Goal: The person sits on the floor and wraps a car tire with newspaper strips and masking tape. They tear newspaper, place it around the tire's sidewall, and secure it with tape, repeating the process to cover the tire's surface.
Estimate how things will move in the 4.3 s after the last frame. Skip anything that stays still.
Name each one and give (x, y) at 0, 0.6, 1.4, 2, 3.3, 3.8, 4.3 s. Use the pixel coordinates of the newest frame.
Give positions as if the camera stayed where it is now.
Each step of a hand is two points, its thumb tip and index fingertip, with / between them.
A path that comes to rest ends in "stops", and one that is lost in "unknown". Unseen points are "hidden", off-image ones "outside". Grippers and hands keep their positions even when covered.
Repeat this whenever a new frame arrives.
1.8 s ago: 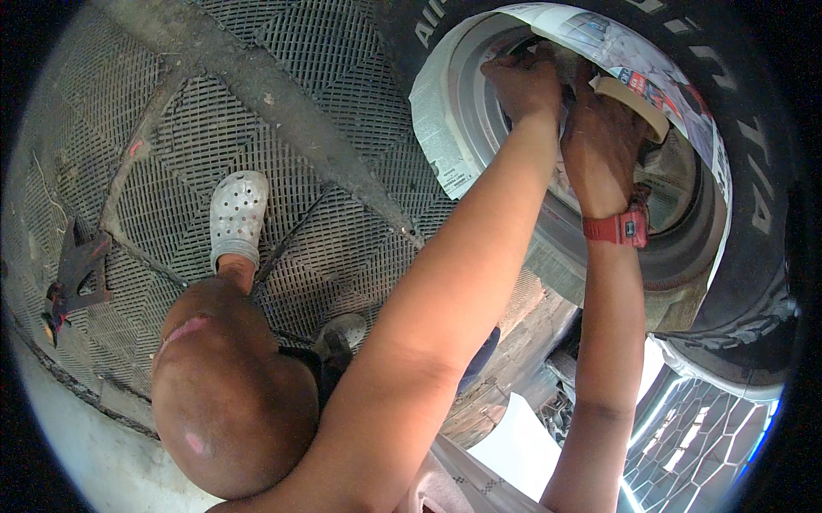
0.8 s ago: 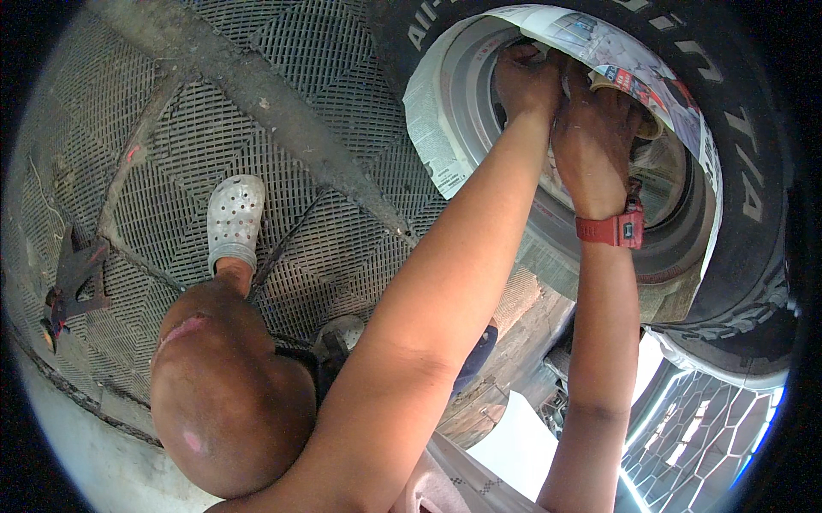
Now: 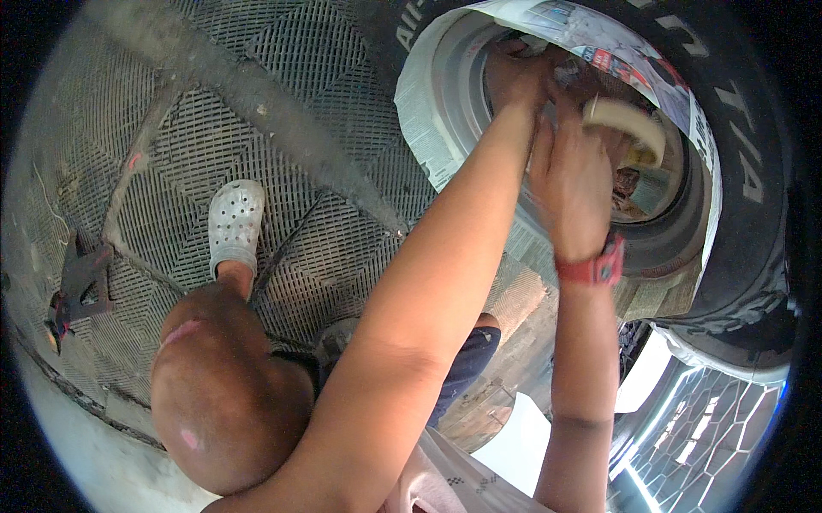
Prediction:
roll of masking tape: (625, 130) (509, 309) (489, 279) (511, 261) (556, 194) (567, 188) (578, 187)
strip of masking tape: hidden hidden hidden (482, 121) (521, 128) (553, 88) (553, 96)
left hand: (561, 55)/(524, 48) (535, 26)/(509, 27) (519, 51)/(517, 15) (518, 106)/(512, 102) (524, 122)/(516, 110) (555, 93)/(548, 78) (550, 79)/(527, 59)
right hand: (547, 132)/(558, 91) (472, 311)/(484, 290) (450, 288)/(461, 273) (496, 277)/(531, 246) (524, 141)/(522, 148) (558, 108)/(558, 121) (562, 98)/(565, 128)

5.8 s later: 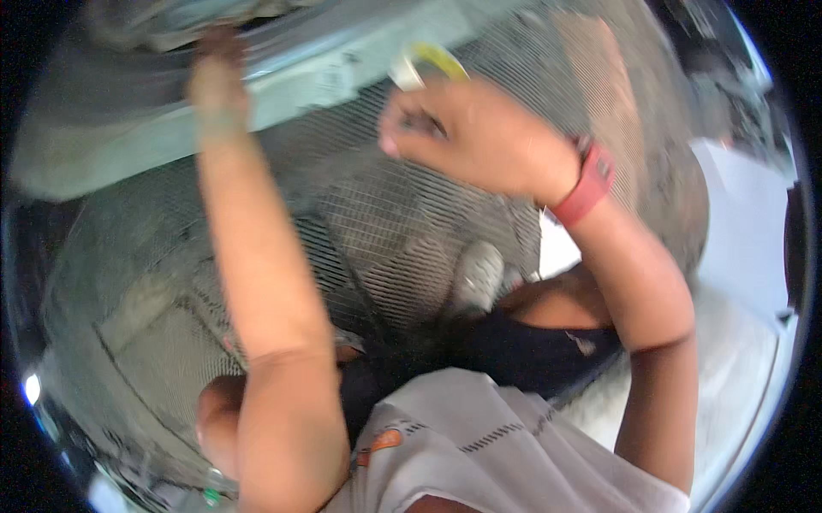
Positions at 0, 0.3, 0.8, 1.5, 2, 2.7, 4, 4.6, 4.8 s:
roll of masking tape: (430, 73) (632, 137) (612, 305) (585, 316) (584, 350) hidden hidden hidden hidden
folded white newspaper sheet: (556, 246) (556, 246) (556, 246) (544, 265) (547, 334) (589, 308) (615, 273) stops
left hand: (221, 35)/(223, 24) (204, 64)/(215, 36) (457, 85)/(455, 100) (465, 97)/(449, 98) (456, 120)/(441, 121) (456, 154)/(439, 146) (180, 36)/(176, 42) (178, 40)/(186, 43) (235, 29)/(234, 31)
right hand: (400, 144)/(411, 133) (602, 154)/(596, 140) (588, 292)/(596, 289) (567, 306)/(571, 307) (565, 358)/(570, 346) (581, 345)/(581, 349) (554, 284)/(559, 279) (552, 278)/(557, 272) (552, 278)/(557, 272)

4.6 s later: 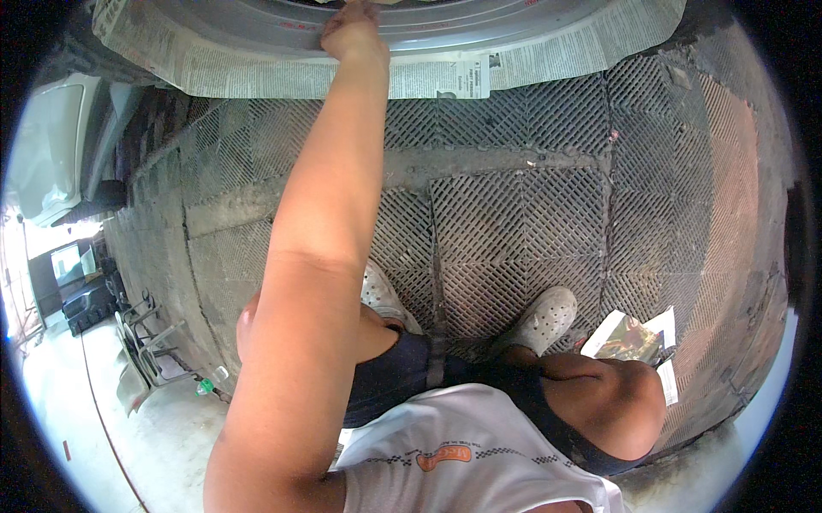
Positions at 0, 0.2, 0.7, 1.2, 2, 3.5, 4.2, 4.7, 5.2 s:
roll of masking tape: hidden hidden hidden hidden hidden (533, 52) (518, 44) (507, 39) (504, 21)
left hand: outside/(350, 3) (397, 4)/(396, 6) (434, 15)/outside (428, 9)/outside (424, 16)/outside (416, 17)/(429, 1) (421, 15)/outside (427, 19)/(433, 3) (415, 25)/(423, 6)
right hand: (613, 360)/(620, 357) (613, 360)/(620, 357) (611, 361)/(619, 357) (614, 358)/(621, 354) (620, 354)/(628, 347) (488, 3)/(495, 11) (492, 4)/(495, 4) (451, 12)/(456, 2) (454, 34)/(455, 6)

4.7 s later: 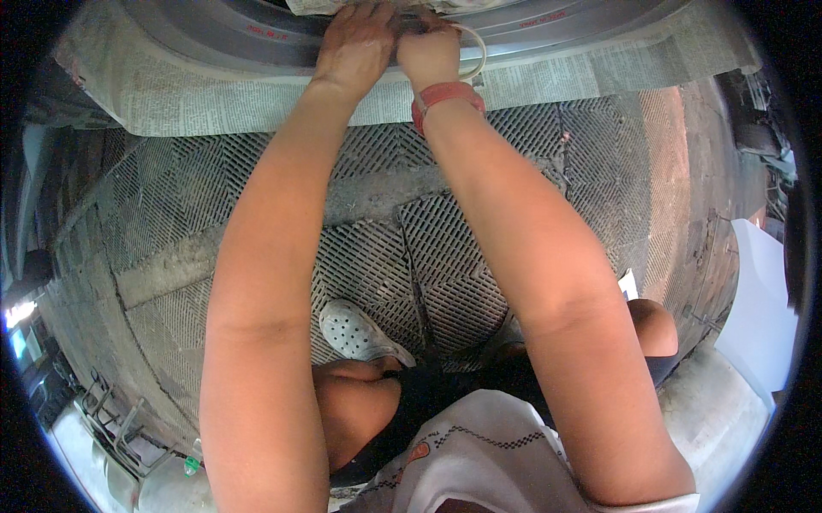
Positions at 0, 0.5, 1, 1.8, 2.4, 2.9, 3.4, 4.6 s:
roll of masking tape: (462, 54) (464, 36) (465, 58) (404, 83) (472, 89) (468, 47) (509, 44) (489, 38)
strip of masking tape: hidden hidden hidden (386, 59) (390, 49) (381, 34) (401, 23) (384, 15)
left hand: (382, 35)/(387, 17) (366, 42)/(376, 20) (374, 44)/(371, 28) (389, 43)/(380, 36) (353, 32)/(357, 18) (362, 22)/(352, 14) (389, 23)/(368, 26) (369, 27)/(356, 24)
right hand: (404, 27)/(407, 15) (409, 50)/(410, 19) (420, 61)/(430, 43) (389, 68)/(402, 47) (441, 88)/(452, 73) (391, 48)/(407, 37) (423, 20)/(446, 23) (408, 20)/(431, 23)

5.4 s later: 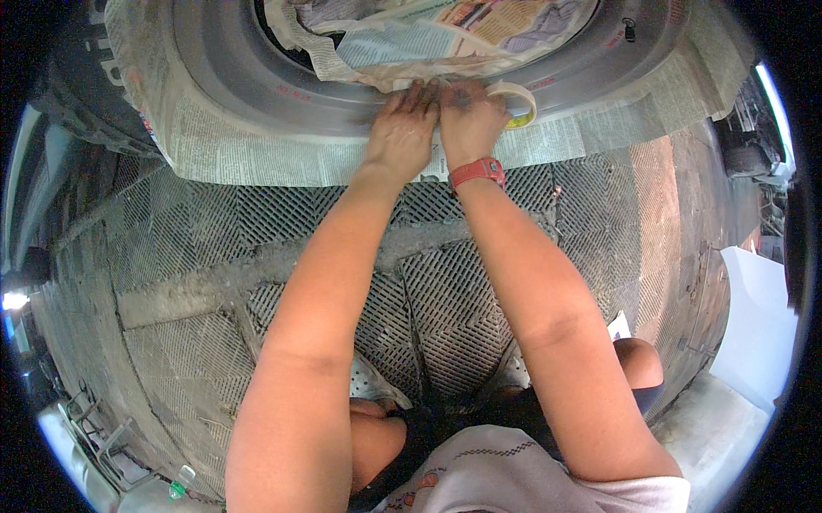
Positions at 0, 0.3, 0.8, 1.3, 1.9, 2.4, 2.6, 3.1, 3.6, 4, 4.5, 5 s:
roll of masking tape: (511, 105) (516, 101) (518, 100) (522, 100) (534, 136) (505, 239) (486, 247) (484, 254) (484, 251) (478, 251) stops
left hand: (424, 125)/(435, 91) (435, 125)/(443, 87) (432, 127)/(444, 89) (440, 125)/(451, 87) (423, 126)/(438, 97) (421, 90)/(423, 89) (383, 84)/(389, 87) (357, 71)/(362, 68) (333, 74)/(327, 74) (374, 87)/(366, 77) (354, 79)/(356, 69) (356, 79)/(367, 69)
right hand: (444, 89)/(454, 88) (451, 89)/(458, 85) (460, 89)/(465, 87) (461, 84)/(469, 83) (482, 113)/(487, 115) (463, 223)/(467, 225) (449, 232)/(452, 234) (452, 235)/(456, 238) (452, 233)/(455, 235) (445, 234)/(449, 237) stops

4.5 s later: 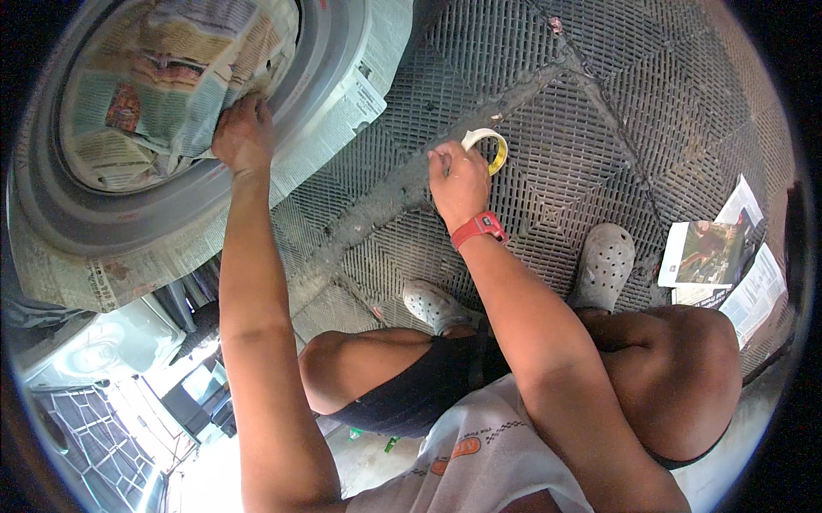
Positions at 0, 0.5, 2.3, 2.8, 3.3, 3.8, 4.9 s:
left hand: (260, 105)/(254, 99) (258, 106)/(256, 94) (268, 127)/(274, 88) (278, 102)/(269, 102) (286, 75)/(266, 88) (285, 73)/(272, 76) (295, 54)/(278, 64)

